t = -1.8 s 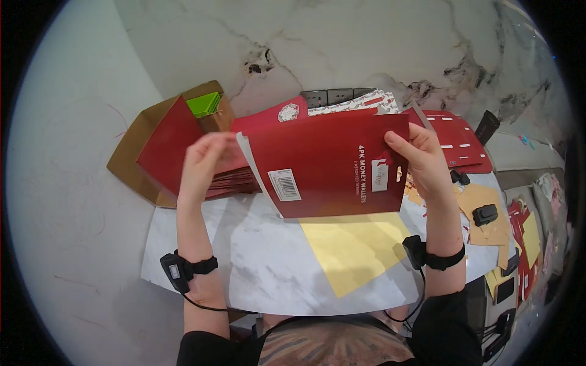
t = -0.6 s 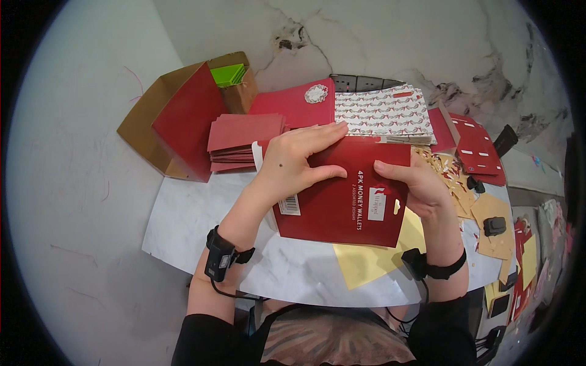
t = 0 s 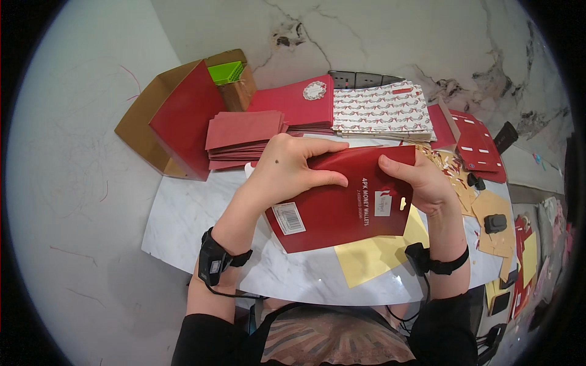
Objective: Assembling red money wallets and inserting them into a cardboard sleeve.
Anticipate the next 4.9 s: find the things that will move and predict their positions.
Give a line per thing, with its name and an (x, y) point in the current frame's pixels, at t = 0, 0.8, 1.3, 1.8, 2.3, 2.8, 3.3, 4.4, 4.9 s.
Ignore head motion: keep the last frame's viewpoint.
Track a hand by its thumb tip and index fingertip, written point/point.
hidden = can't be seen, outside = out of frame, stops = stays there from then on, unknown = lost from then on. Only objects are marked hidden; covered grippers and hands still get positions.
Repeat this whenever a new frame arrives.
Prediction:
red cardboard money wallet sleeve: (337, 197) (349, 195) (346, 214) (369, 207) (367, 216) (356, 212) (355, 219) (350, 218) (350, 218)
left hand: (342, 182)/(342, 146) (332, 178)/(339, 147) (343, 187)/(348, 165) (338, 190)/(344, 161) (323, 176)/(332, 166) (326, 163)/(333, 162) (256, 115)/(263, 111) (342, 110)/(343, 125) (344, 127)/(339, 135)
right hand: (381, 160)/(370, 149) (402, 195)/(372, 169) (377, 180)/(377, 166) (405, 167)/(403, 158) (401, 177)/(398, 168) (392, 168)/(391, 162) (386, 178)/(383, 173) (276, 258)/(257, 235) (285, 253)/(265, 238)

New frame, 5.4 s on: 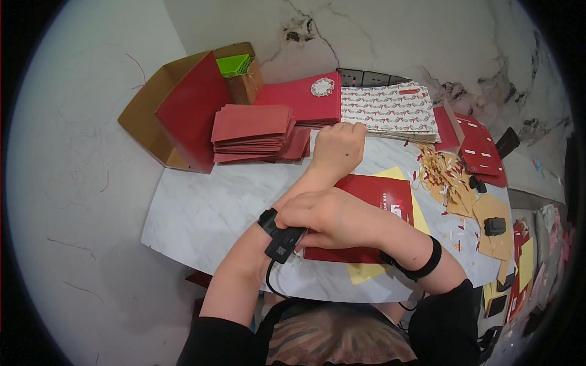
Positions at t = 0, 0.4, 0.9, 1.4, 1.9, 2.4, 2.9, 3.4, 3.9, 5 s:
red cardboard money wallet sleeve: (361, 212) (361, 212) (361, 212) (359, 221) (363, 226) (357, 135) (373, 126) (368, 136) (349, 126) (370, 158)
left hand: (362, 131)/(356, 134) (353, 122)/(348, 132) (340, 116)/(335, 119) (338, 198)/(343, 175) (336, 195)/(338, 178) (299, 136)/(302, 122) (308, 133)/(309, 114) (308, 134)/(313, 118) (293, 125)/(296, 111) (297, 124)/(288, 98)
right hand: (302, 246)/(287, 226) (308, 240)/(285, 214) (391, 189)/(386, 164) (397, 204)/(389, 178) (391, 192)/(390, 174) (430, 140)/(433, 133) (415, 126)/(401, 131) (417, 129)/(405, 137) (414, 140)/(408, 112) (425, 128)/(432, 110)

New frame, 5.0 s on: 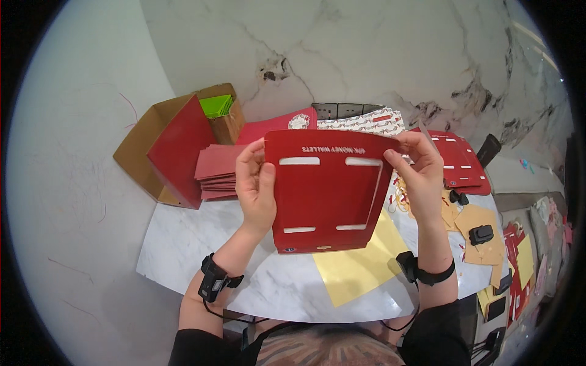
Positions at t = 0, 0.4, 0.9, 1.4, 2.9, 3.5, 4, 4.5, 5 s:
red cardboard money wallet sleeve: (326, 192) (339, 208) (337, 215) (324, 198) (325, 206) (327, 192) (330, 209) (338, 215) (351, 219)
left hand: (269, 165)/(260, 141) (294, 175)/(271, 154) (287, 182)/(274, 169) (267, 173)/(259, 169) (291, 173)/(276, 140) (293, 177)/(270, 144) (296, 198)/(275, 161) (321, 214)/(316, 173) (323, 207)/(319, 180)
right hand: (388, 155)/(395, 136) (374, 180)/(375, 163) (376, 208)/(375, 190) (380, 164)/(390, 143) (386, 171)/(395, 149) (389, 173)/(391, 133) (381, 194)/(384, 152) (368, 200)/(366, 177) (369, 194)/(366, 183)

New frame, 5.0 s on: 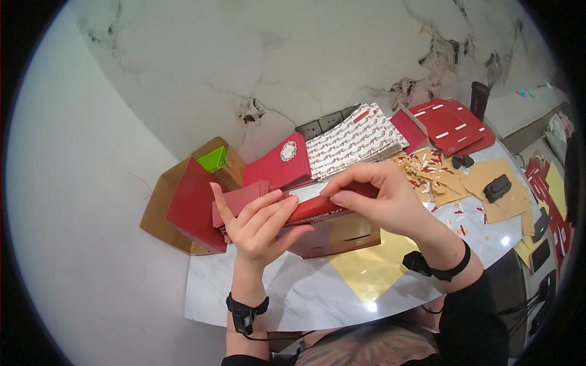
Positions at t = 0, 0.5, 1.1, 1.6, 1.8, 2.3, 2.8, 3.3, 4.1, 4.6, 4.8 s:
red cardboard money wallet sleeve: (331, 226) (323, 227) (327, 232) (334, 230) (335, 224) (292, 186) (302, 200) (320, 249) (318, 265) (310, 258) (308, 265)
left hand: (310, 223)/(296, 202) (297, 226)/(286, 210) (271, 202)/(270, 200) (273, 190)/(277, 196) (273, 191)/(277, 198) (229, 209)/(229, 201) (357, 264)/(356, 231) (351, 247)/(336, 217) (341, 241)/(327, 235) (321, 217)/(317, 200) (322, 222)/(318, 208)
right hand: (335, 201)/(330, 192) (344, 210)/(337, 193) (355, 171)/(353, 165) (361, 161)/(360, 156) (361, 148)/(359, 142) (350, 164)/(359, 139) (348, 174)/(333, 158) (326, 200)/(319, 213) (333, 226)/(310, 205) (329, 213)/(314, 191) (320, 209)/(314, 200)

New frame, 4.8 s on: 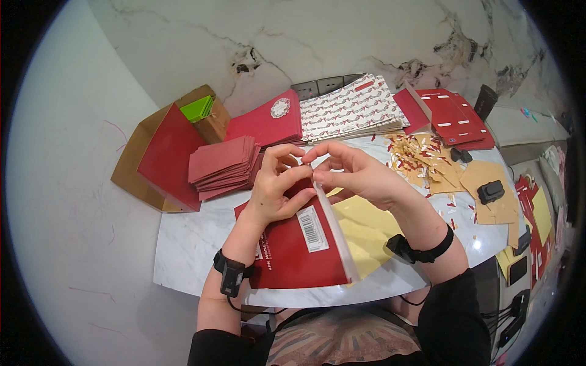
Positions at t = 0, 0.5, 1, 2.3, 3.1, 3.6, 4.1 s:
red cardboard money wallet sleeve: (293, 236) (290, 243) (294, 227) (307, 181) (309, 189) (315, 195) (311, 211)
left hand: (312, 188)/(311, 171) (311, 192)/(308, 181) (305, 185)/(300, 158) (250, 139)/(245, 144) (252, 154)/(235, 156) (284, 171)/(257, 153) (323, 186)/(301, 169)
right hand: (316, 173)/(308, 162) (309, 193)/(307, 171) (328, 179)/(321, 166) (359, 136)/(365, 122) (367, 114)/(358, 129) (365, 142)/(360, 151) (349, 160)/(354, 167)

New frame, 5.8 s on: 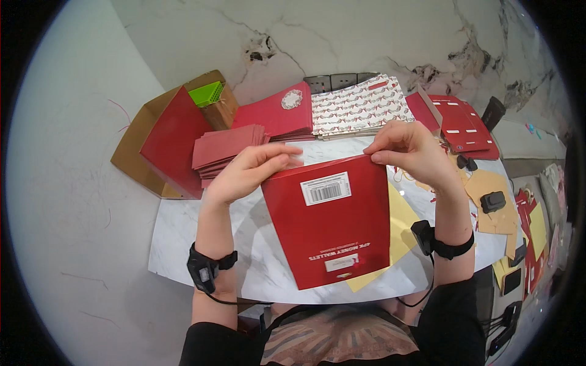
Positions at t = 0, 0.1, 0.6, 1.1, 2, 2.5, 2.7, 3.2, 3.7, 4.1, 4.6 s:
red cardboard money wallet sleeve: (333, 220) (343, 220) (368, 219) (379, 212) (350, 195) (340, 188) (341, 190) (338, 191) (332, 239) (333, 269) (330, 269)
left hand: (288, 159)/(298, 153) (287, 172)/(299, 169) (316, 187)/(326, 183) (320, 184)/(319, 180) (306, 146)/(297, 131) (293, 140)/(280, 129) (305, 149)/(291, 136) (296, 144)/(296, 135) (303, 177)/(307, 179) (311, 220)/(314, 212) (313, 222)/(316, 217)
right hand: (370, 161)/(367, 154) (378, 154)/(375, 149) (385, 148)/(377, 149) (398, 143)/(388, 143) (394, 136)/(384, 134) (371, 137)/(367, 123) (369, 140)/(364, 127) (368, 140)/(368, 134) (358, 181)/(361, 177) (351, 212)/(352, 209) (368, 172)/(355, 161)

